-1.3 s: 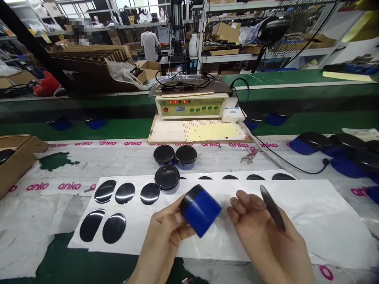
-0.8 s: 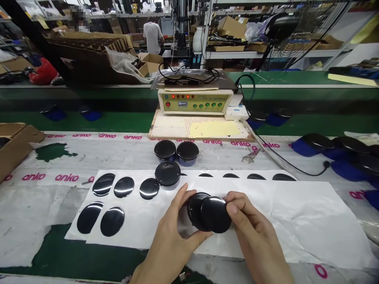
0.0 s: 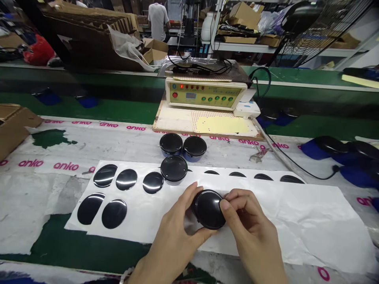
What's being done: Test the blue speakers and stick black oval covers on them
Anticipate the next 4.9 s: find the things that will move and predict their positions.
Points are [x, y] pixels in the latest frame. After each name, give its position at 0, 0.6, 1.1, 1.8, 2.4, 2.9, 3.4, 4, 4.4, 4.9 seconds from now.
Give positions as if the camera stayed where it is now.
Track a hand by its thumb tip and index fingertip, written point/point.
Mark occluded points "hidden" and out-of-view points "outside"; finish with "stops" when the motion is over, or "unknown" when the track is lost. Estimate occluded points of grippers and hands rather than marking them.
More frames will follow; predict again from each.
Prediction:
round blue speaker: [207, 211] [210, 210] [161, 129] [97, 93] stops
glossy black oval cover: [210, 209] [212, 208] [157, 118] [95, 87] stops
round blue speaker: [174, 170] [174, 170] [174, 170] [174, 170] [174, 170] [174, 170] [199, 213] [193, 213] stops
glossy black oval cover: [153, 182] [153, 182] [153, 182] [153, 182] [169, 197] [192, 219] [243, 214] [196, 211] stops
left hand: [210, 226]/[196, 183] [208, 223]/[198, 182] [165, 142]/[165, 122] [132, 164]/[148, 159] [129, 186]/[149, 174] [137, 184]/[145, 170] [194, 218]/[188, 178] [195, 226]/[187, 191] stops
right hand: [224, 200]/[227, 215] [222, 198]/[228, 214] [228, 221]/[226, 192] [174, 217]/[165, 218] [154, 205]/[147, 200] [206, 257]/[190, 249] [256, 216]/[257, 226] [212, 203]/[212, 217] [208, 200]/[212, 217] [205, 202]/[213, 219]

